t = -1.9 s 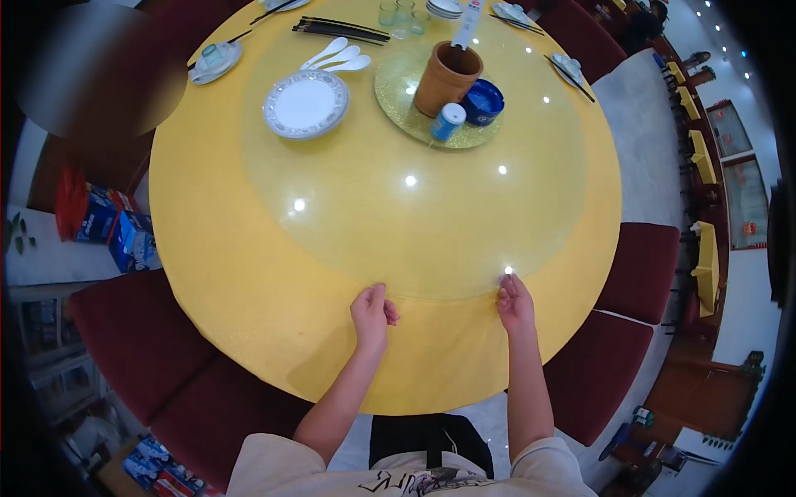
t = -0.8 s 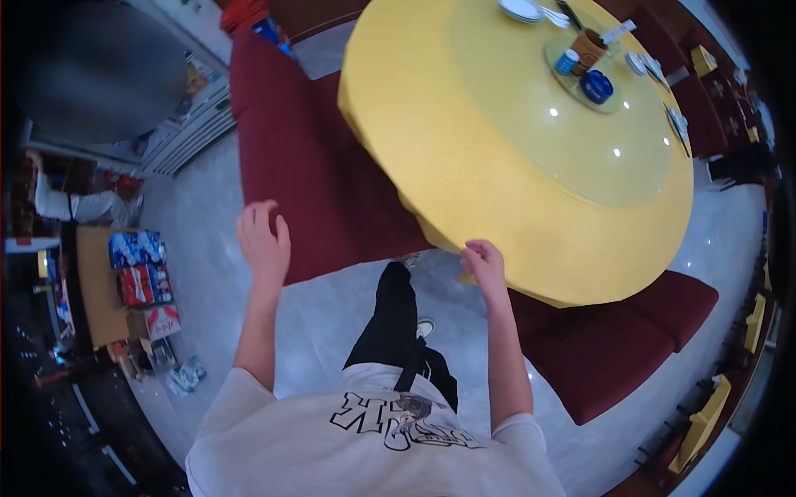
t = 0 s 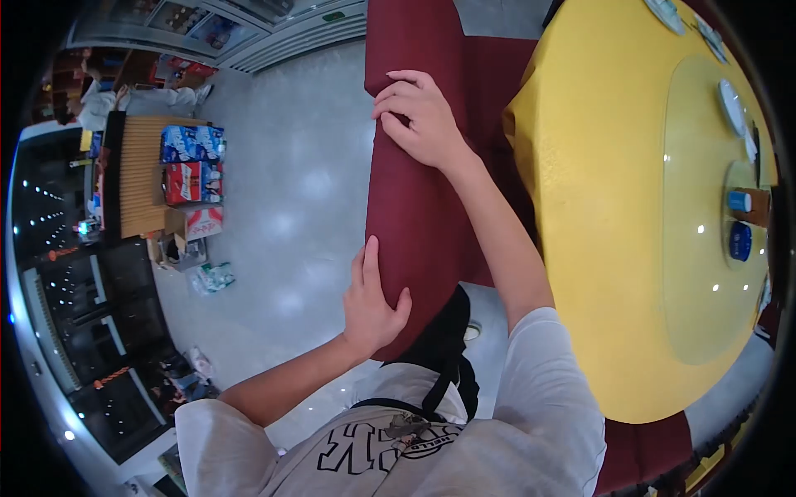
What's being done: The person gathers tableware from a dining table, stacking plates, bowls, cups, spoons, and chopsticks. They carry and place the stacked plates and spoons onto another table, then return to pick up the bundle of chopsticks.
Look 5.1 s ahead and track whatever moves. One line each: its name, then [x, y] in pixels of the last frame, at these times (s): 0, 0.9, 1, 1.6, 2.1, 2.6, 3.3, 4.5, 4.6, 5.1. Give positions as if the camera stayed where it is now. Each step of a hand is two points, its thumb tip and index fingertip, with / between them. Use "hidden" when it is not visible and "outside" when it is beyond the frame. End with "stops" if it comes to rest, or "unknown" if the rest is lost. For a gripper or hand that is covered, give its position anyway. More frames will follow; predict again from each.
left hand: [400, 291]/[368, 238] [354, 307]/[360, 275] [320, 304]/[332, 292] [238, 143]/[243, 137] outside outside outside unknown
right hand: [388, 118]/[384, 116] [367, 173]/[363, 117] [364, 167]/[368, 111] [350, 1]/outside outside outside outside unknown

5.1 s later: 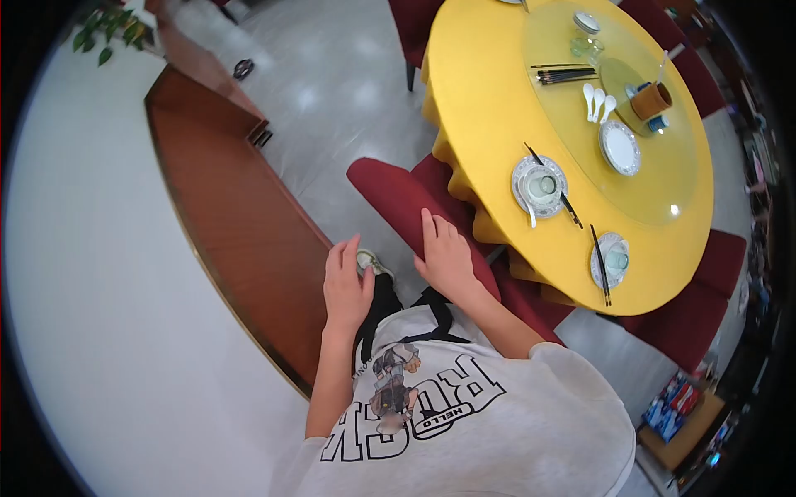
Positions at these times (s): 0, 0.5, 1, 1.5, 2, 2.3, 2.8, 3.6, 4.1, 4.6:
left hand: [367, 268]/[358, 238] [349, 179]/[359, 159] [331, 116]/[335, 114] [377, 45]/[380, 44] outside outside outside outside outside outside
right hand: [421, 256]/[430, 211] [366, 196]/[383, 160] [337, 124]/[343, 125] [380, 53]/[383, 56] [443, 33]/[451, 31] [459, 38]/[462, 39] [465, 40]/[466, 40] [513, 17]/[516, 18] outside outside

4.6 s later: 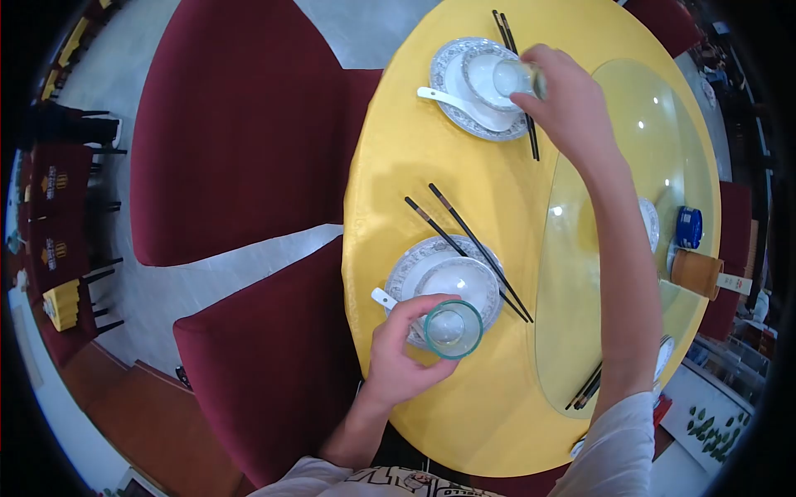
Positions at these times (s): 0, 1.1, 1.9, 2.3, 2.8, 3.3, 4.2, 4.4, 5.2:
green-tinted drinking glass: [450, 328] [592, 331] [600, 325] stops
green-tinted drinking glass: [516, 78] [604, 363] [605, 353] stops
white bowl with patterned rim: [456, 291] [456, 291] [456, 291] [456, 291] [448, 293] [485, 309] [651, 245] [649, 242] [641, 235]
white bowl with patterned rim: [490, 77] [490, 77] [490, 77] [490, 77] [490, 77] [498, 79] [659, 232] [651, 229] [647, 234]
left hand: [458, 355]/[442, 302] [584, 344]/[599, 318] [585, 339]/[601, 313] [466, 308]/[475, 300] [462, 80]/[439, 68] [470, 71]/[455, 68] [654, 214]/[645, 213] [643, 212]/[635, 213] [490, 199]/[484, 205]
right hand: [524, 97]/[530, 63] [592, 365]/[616, 361] [592, 385]/[613, 384] [502, 360]/[507, 353] [476, 316]/[483, 303] [508, 332]/[508, 320] [660, 260]/[651, 259] [660, 255]/[650, 255] [637, 320]/[634, 311]

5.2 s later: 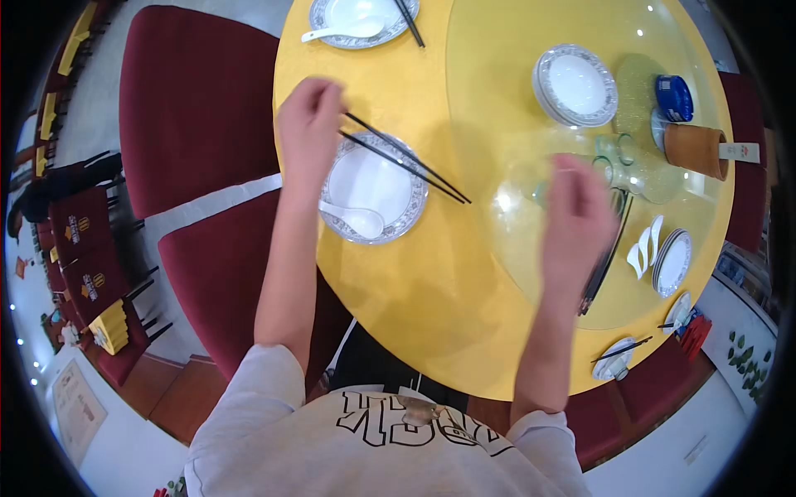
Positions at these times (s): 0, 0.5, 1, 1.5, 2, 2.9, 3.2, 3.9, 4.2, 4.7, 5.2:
pair of black chopsticks: [404, 159] [376, 139] [393, 132] [538, 168] [537, 253] [546, 360] [573, 352] [580, 307] [576, 320] [587, 293] [593, 275]
pair of black chopsticks: [409, 22] [409, 22] [409, 22] [409, 22] outside [540, 365] [573, 341] [579, 306] [574, 319] [586, 293] [590, 274]
left hand: [337, 87]/[342, 95] [345, 144]/[358, 112] [329, 135]/[329, 124] [397, 23]/[390, 32] outside [554, 367]/[564, 363] [596, 347]/[608, 335] [608, 300]/[602, 302] [598, 306]/[593, 308] [609, 274]/[604, 277] [509, 287]/[515, 283]
right hand: [561, 166]/[558, 158] [397, 160]/[397, 136] [398, 159]/[402, 136] [508, 144]/[490, 144] [506, 267]/[503, 262] [554, 373]/[529, 374] [575, 359]/[566, 359] [569, 343]/[555, 336] [574, 339]/[559, 336] [579, 325]/[567, 329] [578, 314]/[568, 316]

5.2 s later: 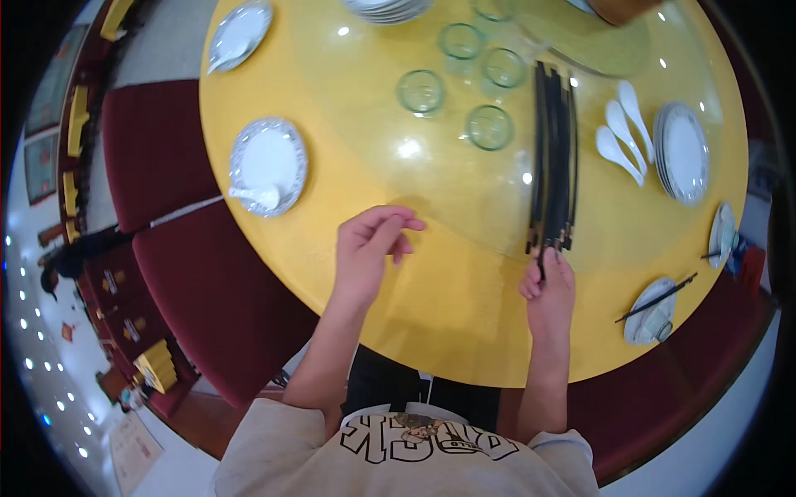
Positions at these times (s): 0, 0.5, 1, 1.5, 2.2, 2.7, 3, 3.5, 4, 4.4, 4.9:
pair of black chopsticks: [551, 186] [563, 174] [551, 160] [551, 160] hidden hidden hidden hidden hidden hidden hidden
pair of black chopsticks: [546, 186] [555, 175] [541, 160] [541, 160] hidden hidden hidden hidden hidden hidden hidden
white ceramic soup spoon: [257, 195] [257, 195] [251, 171] [300, 142] [405, 204] [583, 220] [642, 187] [637, 147] [624, 127] [617, 118] [617, 120]
white ceramic soup spoon: [230, 53] [230, 53] [230, 53] [230, 53] [241, 49] [303, 152] [558, 194] [611, 158] [604, 149] [608, 150] [612, 160]
left hand: [397, 219]/[410, 214] [241, 200]/[241, 180] [243, 188]/[241, 184] [278, 159]/[282, 153] [224, 55]/[223, 56] [291, 160]/[296, 161] [548, 213]/[550, 198] [621, 172]/[616, 166] [614, 171]/[609, 159] [617, 185]/[612, 157] [284, 194]/[286, 183]
right hand: [548, 248]/[535, 253] [551, 243]/[568, 236] [539, 233]/[569, 228] [281, 195]/[289, 187] [380, 249]/[382, 243] [566, 265]/[570, 257] [642, 227]/[639, 216] [655, 181]/[649, 173] [649, 162]/[648, 156] [644, 153]/[647, 146] [646, 158]/[651, 143]

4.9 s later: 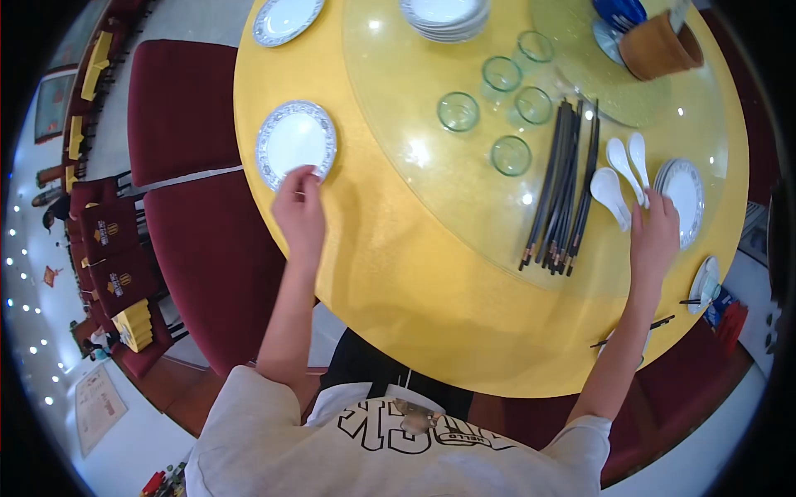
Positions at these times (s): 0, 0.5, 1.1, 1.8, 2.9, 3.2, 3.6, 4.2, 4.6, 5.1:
white plate with patterned rim: [296, 147] [296, 147] [319, 172] [456, 304] [686, 245] [686, 209] [679, 203] stops
white plate with patterned rim: [287, 17] [287, 17] [282, 36] [445, 299] [688, 243] [687, 208] [682, 202] stops
left hand: [309, 179]/[312, 169] [249, 108]/[247, 103] [259, 57]/[262, 61] [386, 288]/[388, 282] [673, 207]/[665, 201] [673, 175]/[657, 164] [666, 165]/[651, 153] [664, 273]/[663, 257] [625, 370]/[646, 363] [628, 373]/[649, 362]
right hand: [642, 205]/[650, 192] [330, 199]/[337, 199] [348, 200]/[348, 212] [478, 339]/[472, 335] [700, 286]/[683, 284] [699, 249]/[687, 254] [689, 245]/[681, 247] [691, 364]/[686, 359] [637, 383]/[633, 384] [692, 336]/[691, 335]

